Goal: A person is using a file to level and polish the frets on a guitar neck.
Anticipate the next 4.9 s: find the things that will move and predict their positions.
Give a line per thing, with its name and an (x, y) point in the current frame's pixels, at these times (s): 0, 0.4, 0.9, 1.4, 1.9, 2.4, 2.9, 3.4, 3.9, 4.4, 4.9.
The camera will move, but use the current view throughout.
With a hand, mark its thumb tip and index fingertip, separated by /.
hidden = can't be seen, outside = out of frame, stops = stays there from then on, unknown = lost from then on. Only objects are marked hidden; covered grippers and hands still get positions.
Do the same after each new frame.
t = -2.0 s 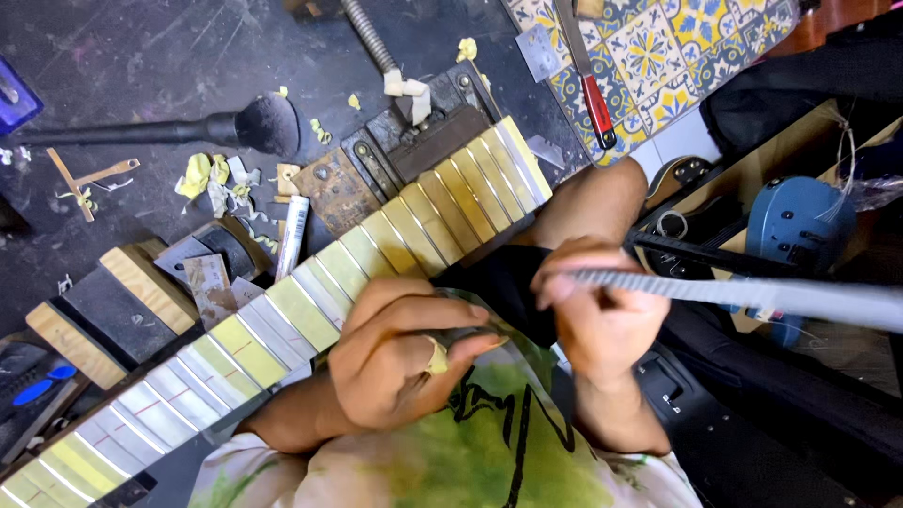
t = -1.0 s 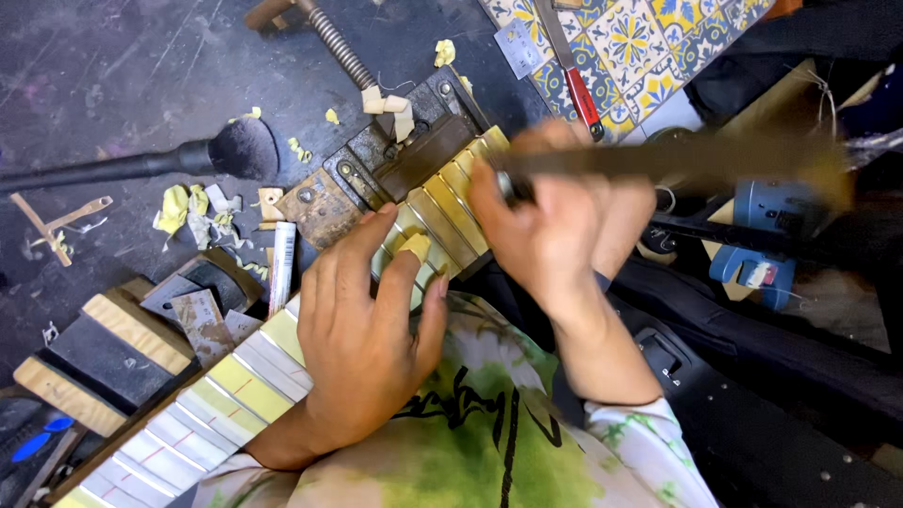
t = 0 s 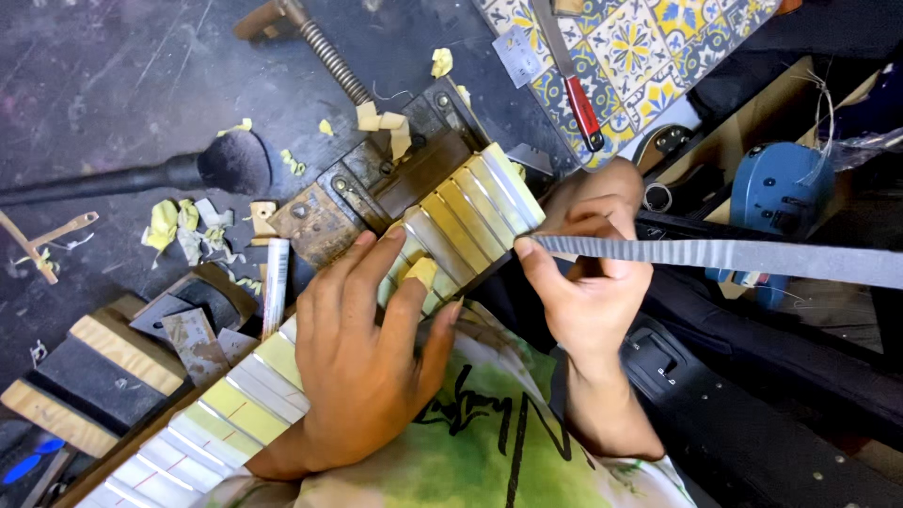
long flat metal file: (705, 254) (605, 82) (581, 71) (675, 134) (642, 308) (663, 306) (624, 327) (637, 366) (652, 364) (673, 226) (693, 231)
right hand: (522, 233)/(554, 245) (474, 163)/(509, 195) (469, 155)/(512, 174) (476, 173)/(508, 167) (485, 187)/(509, 200) (497, 190)/(512, 204) (519, 190)/(522, 223) (527, 238)/(538, 239) (527, 245)/(533, 242) (499, 191)/(506, 181) (511, 215)/(539, 220)

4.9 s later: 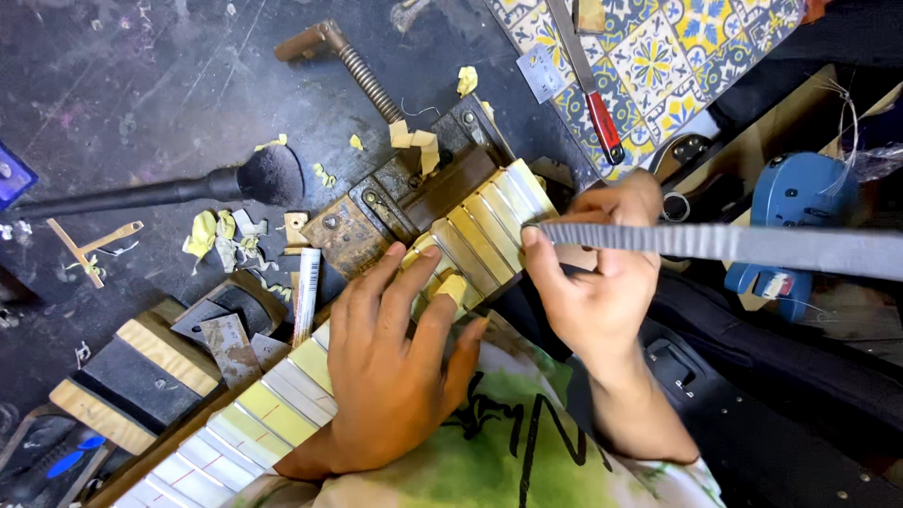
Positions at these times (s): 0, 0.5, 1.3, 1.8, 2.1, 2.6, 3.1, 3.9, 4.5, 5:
long flat metal file: (713, 243) (714, 212) (713, 299) (718, 236) (679, 349) (671, 364) (726, 286) (727, 247) (695, 371) (617, 364)
left hand: (478, 320)/(448, 306) (480, 321)/(446, 309) (482, 319)/(447, 306) (488, 314)/(449, 307) (484, 316)/(447, 306) (482, 321)/(450, 309) (485, 318)/(450, 307) (489, 312)/(455, 299) (493, 307)/(458, 290) (492, 308)/(457, 290)
right hand: (531, 225)/(559, 230) (528, 225)/(567, 210) (543, 241)/(560, 252) (539, 235)/(572, 225) (529, 215)/(541, 226) (542, 248)/(558, 253) (544, 242)/(560, 249) (533, 225)/(560, 220) (559, 255)/(570, 256) (548, 248)/(552, 253)

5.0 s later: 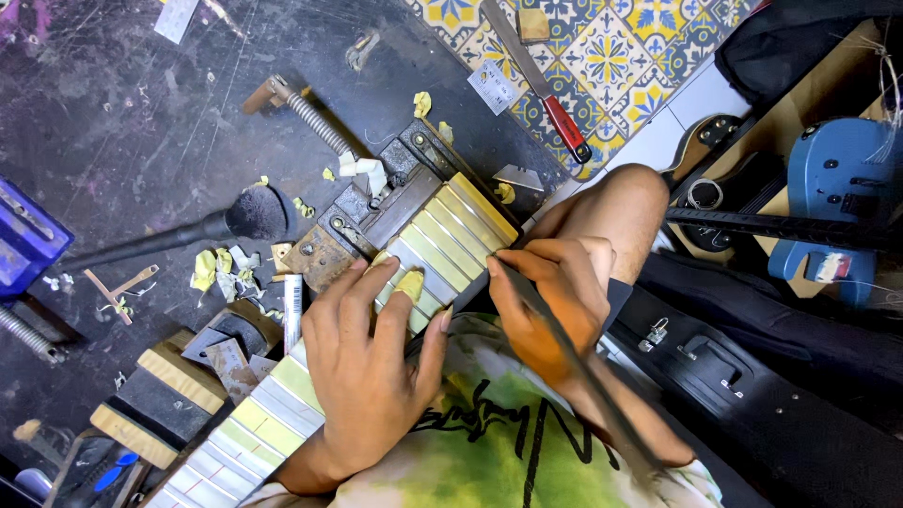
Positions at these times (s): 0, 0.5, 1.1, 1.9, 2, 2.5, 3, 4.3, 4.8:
long flat metal file: (571, 360) (286, 205) (481, 357) (447, 95) (603, 229) (680, 222) (665, 231) (668, 280) (667, 251)
right hand: (495, 253)/(501, 256) (426, 200)/(442, 215) (473, 229)/(469, 228) (442, 189)/(468, 215) (477, 239)/(503, 270) (514, 257)/(522, 266) (500, 245)/(510, 246) (506, 254)/(517, 260) (498, 250)/(508, 257)

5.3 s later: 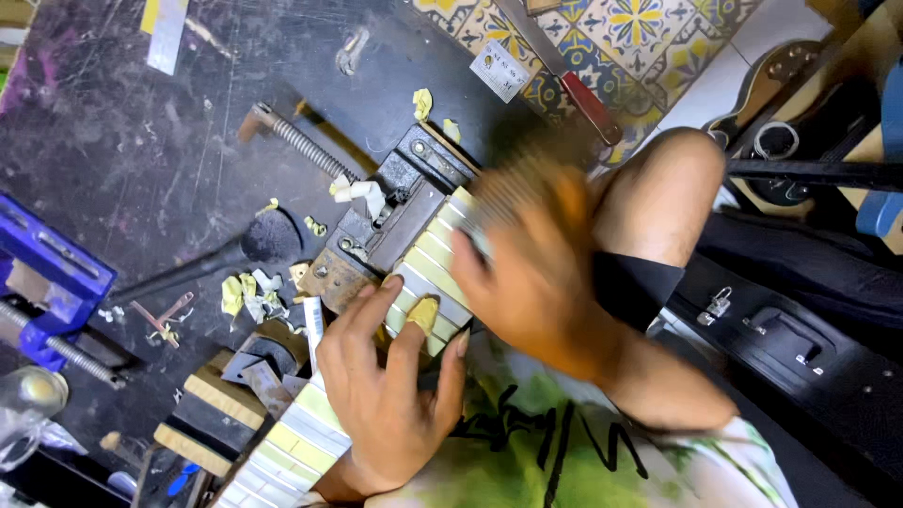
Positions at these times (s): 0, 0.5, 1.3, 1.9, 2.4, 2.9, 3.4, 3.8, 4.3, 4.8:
long flat metal file: (550, 141) (514, 94) (641, 193) (615, 122) (684, 255) (692, 274) (532, 110) (479, 99) (681, 262) (687, 270)
right hand: (452, 228)/(499, 247) (426, 215)/(482, 229) (461, 237)/(481, 241) (446, 218)/(469, 215) (489, 263)/(503, 256) (503, 265)/(518, 264) (431, 214)/(478, 227) (426, 206)/(477, 223) (491, 265)/(501, 254) (511, 269)/(519, 271)

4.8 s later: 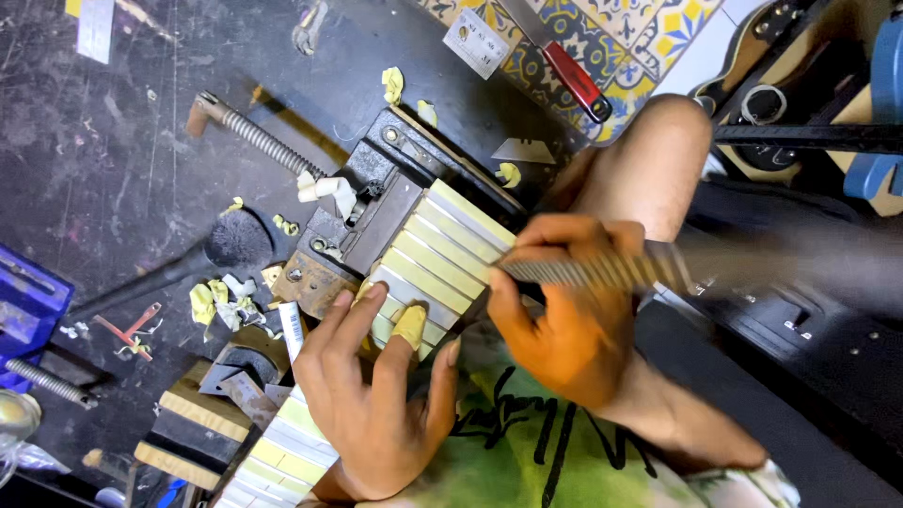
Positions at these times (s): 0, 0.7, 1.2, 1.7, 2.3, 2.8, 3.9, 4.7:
long flat metal file: (684, 265) (677, 234) (668, 225) (458, 63) (700, 290) (599, 127) (677, 409) (659, 326)
left hand: (450, 347)/(409, 336) (455, 343)/(408, 337) (452, 343)/(405, 343) (447, 347)/(407, 334) (456, 349)/(410, 342) (452, 347)/(411, 334) (446, 358)/(404, 356) (435, 366)/(403, 361)
right hand: (495, 270)/(504, 271) (480, 256)/(495, 256) (465, 248)/(476, 252) (407, 206)/(463, 227) (500, 272)/(510, 275) (435, 234)/(468, 217) (500, 263)/(513, 281) (452, 241)/(472, 248)

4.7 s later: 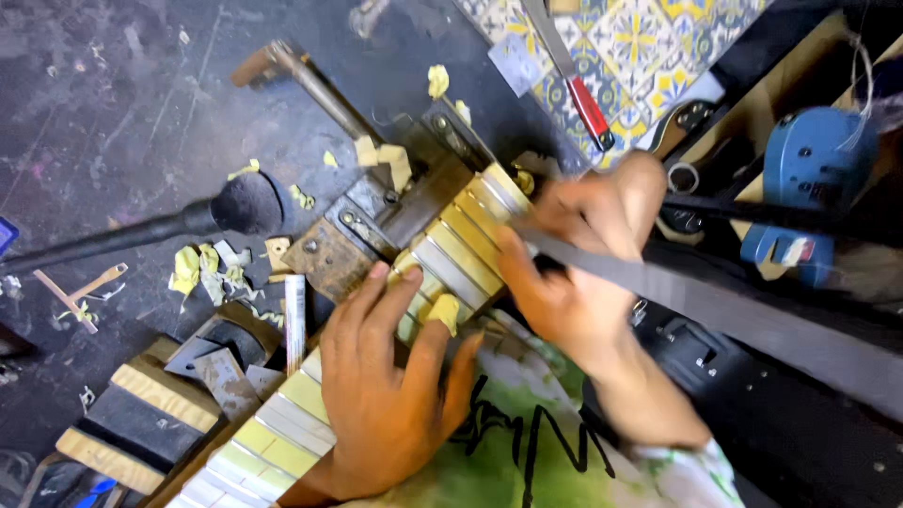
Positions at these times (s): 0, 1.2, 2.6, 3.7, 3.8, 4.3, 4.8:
long flat metal file: (691, 299) (549, 371) (604, 376) (682, 151) (639, 86) (726, 214) (739, 277)
right hand: (504, 219)/(521, 228) (519, 239)/(527, 248) (542, 244)/(539, 258) (483, 191)/(517, 218) (476, 176)/(506, 198) (524, 242)/(546, 240) (558, 272)/(578, 270)

